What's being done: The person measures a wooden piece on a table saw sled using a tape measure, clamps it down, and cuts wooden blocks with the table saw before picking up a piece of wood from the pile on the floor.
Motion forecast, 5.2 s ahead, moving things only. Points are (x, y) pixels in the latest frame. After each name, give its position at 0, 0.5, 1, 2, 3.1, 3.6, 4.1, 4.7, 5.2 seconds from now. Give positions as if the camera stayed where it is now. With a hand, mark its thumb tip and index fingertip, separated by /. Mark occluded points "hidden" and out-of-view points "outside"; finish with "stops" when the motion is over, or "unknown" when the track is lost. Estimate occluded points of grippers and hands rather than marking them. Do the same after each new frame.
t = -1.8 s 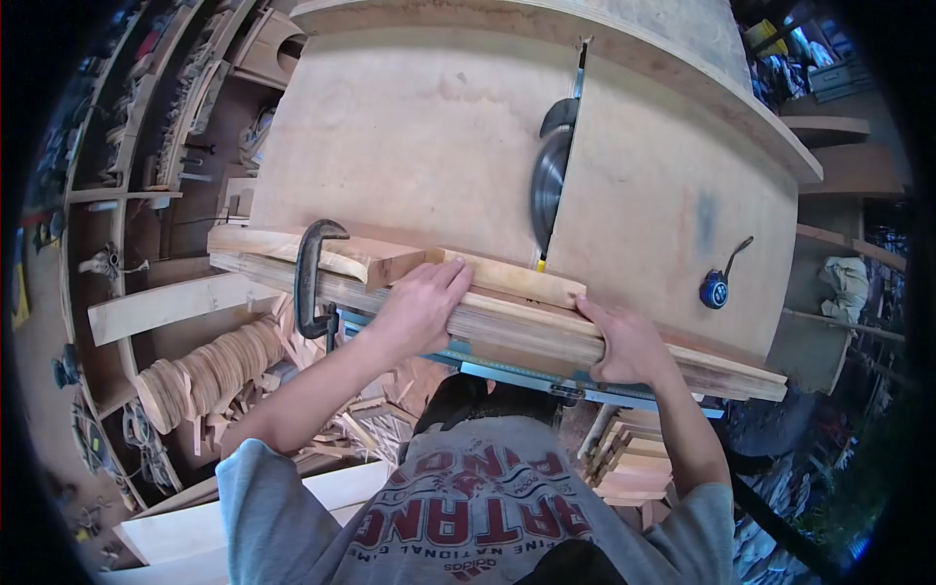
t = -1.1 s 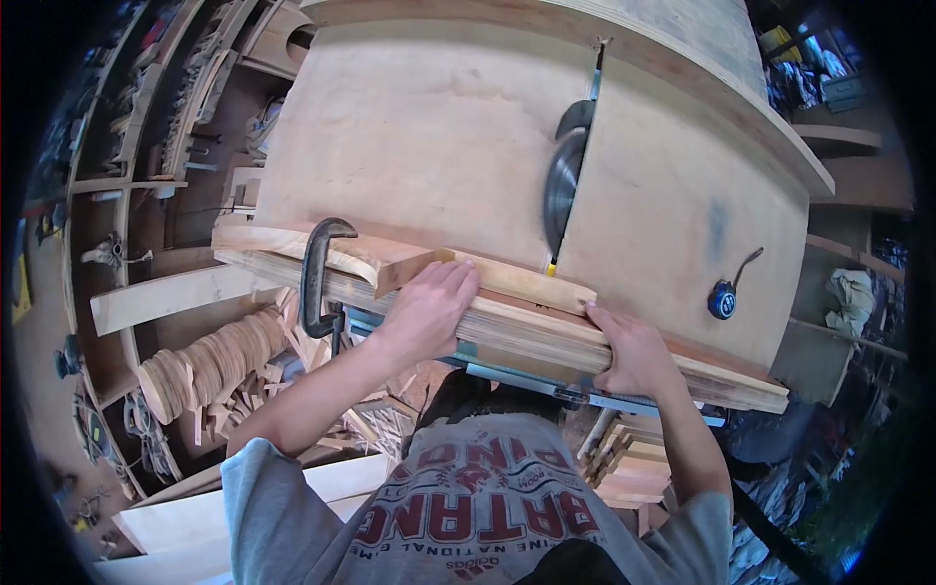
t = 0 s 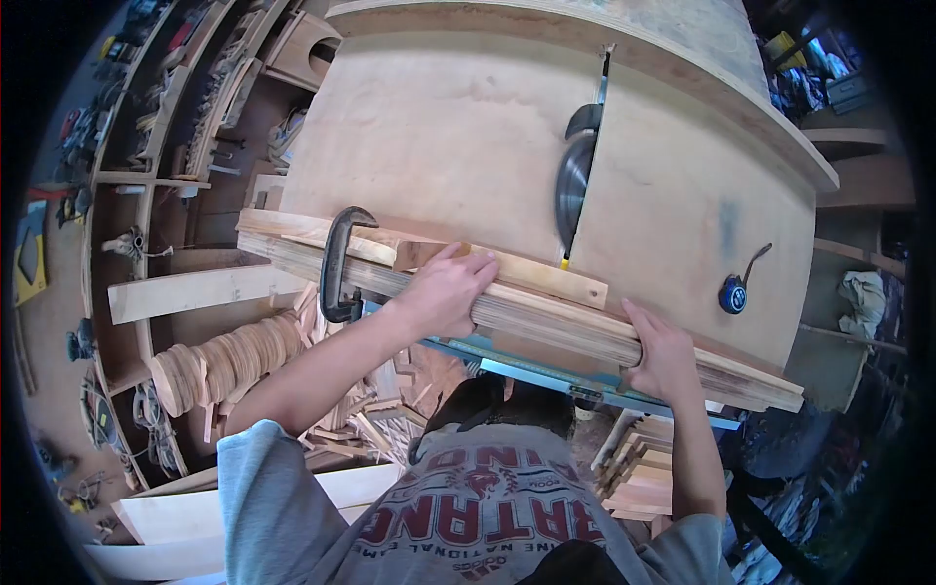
plywood table saw sled: (534, 190) (534, 190) (534, 190) (529, 178) (536, 132) (549, 110) (555, 99) (586, 101) (588, 94)
pale angled wooden block: (534, 275) (536, 273) (534, 271) (525, 262) (540, 206) (546, 180) (550, 153) stops
left hand: (465, 313)/(493, 266) (468, 312)/(495, 268) (466, 314)/(493, 262) (429, 267)/(399, 211) (450, 182)/(423, 141) (459, 146)/(434, 110) (451, 141)/(416, 99) (455, 355)/(460, 364) (453, 128)/(429, 96)
right hand: (628, 371)/(626, 301) (621, 364)/(605, 297) (622, 363)/(602, 296) (625, 356)/(603, 288) (646, 300)/(620, 236) (655, 270)/(627, 209) (660, 244)/(630, 184) (663, 248)/(631, 199) (655, 240)/(635, 204)

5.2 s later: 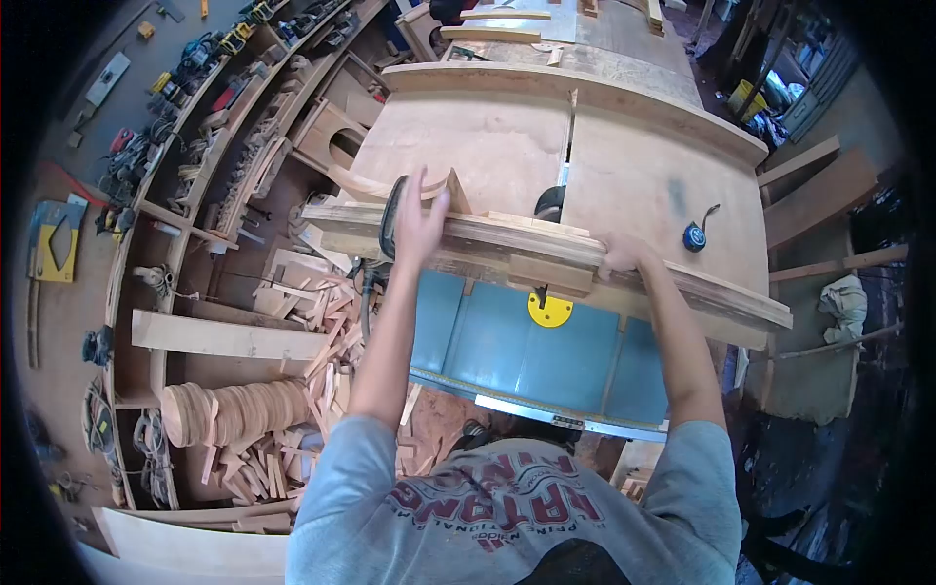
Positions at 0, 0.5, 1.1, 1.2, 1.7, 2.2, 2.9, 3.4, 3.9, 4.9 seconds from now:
plywood table saw sled: (548, 175) (546, 206) (500, 244) stops
pale angled wooden block: (524, 222) (517, 267) (465, 274) (462, 280) (462, 291) (464, 278) (500, 313) (501, 317) (473, 284) (492, 15)
left hand: (450, 201)/(435, 180) (449, 217)/(438, 230) (431, 289)/(420, 271) (431, 289)/(420, 271) (430, 290)/(419, 274) (427, 320)/(412, 296) (509, 311)/(512, 271) (528, 337)/(516, 271) (466, 299)/(495, 281) (483, 303)/(479, 291)
right hand: (608, 279)/(591, 255) (604, 323)/(584, 291) (511, 299)/(509, 297) (491, 294)/(491, 295) (492, 311)/(486, 302) (468, 265)/(469, 244) (529, 281)/(558, 247) (554, 274)/(533, 272) (563, 270)/(550, 261) (516, 29)/(515, 23)

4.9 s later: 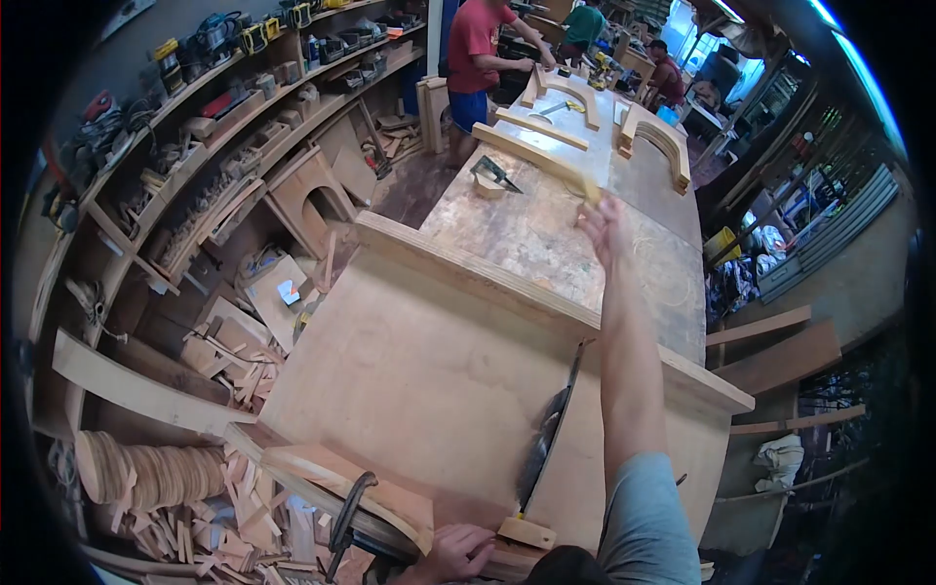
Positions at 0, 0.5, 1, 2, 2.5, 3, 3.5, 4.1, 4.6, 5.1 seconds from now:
pale angled wooden block: (589, 190) (532, 78) hidden hidden hidden hidden hidden hidden hidden hidden
small wooden offcut with a knot: (528, 532) (528, 532) (528, 532) (534, 528) (529, 518) (496, 527) (461, 515) (482, 503) (270, 545) hidden
left hand: (492, 547)/(489, 535) (492, 551)/(489, 538) (486, 552)/(487, 544) (476, 544)/(483, 537) (465, 560)/(474, 556) (409, 579)/(413, 574) (413, 578)/(417, 573) outside outside outside
right hand: (596, 206)/(594, 194) (581, 357)/(576, 347) (651, 506)/(648, 502) (555, 537)/(543, 524) (549, 520)/(537, 529) (524, 526)/(519, 522) (489, 510)/(470, 501) (480, 515)/(476, 504) outside outside

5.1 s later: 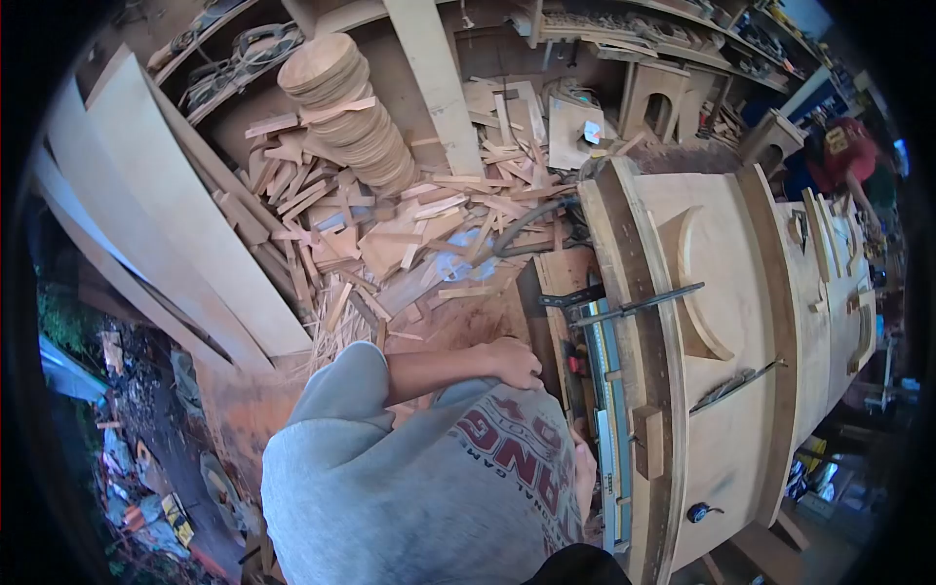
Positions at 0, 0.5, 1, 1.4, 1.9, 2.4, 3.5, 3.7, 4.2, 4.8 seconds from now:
left hand: (539, 388)/(531, 378) (539, 396)/(534, 383) (527, 430)/(526, 414) (488, 440)/(487, 425) (536, 466)/(560, 440) (517, 400)/(520, 385) (539, 399)/(538, 389) (502, 382)/(499, 374) (438, 374)/(437, 368) (422, 245)/(420, 238)
right hand: (582, 443)/(566, 432) (565, 469)/(555, 462) (551, 484)/(547, 477) (527, 488)/(527, 483) (528, 499)/(532, 494) (541, 491)/(546, 485) (519, 501)/(524, 495) (532, 491)/(535, 485) (524, 473)/(524, 466) (502, 442)/(497, 448)

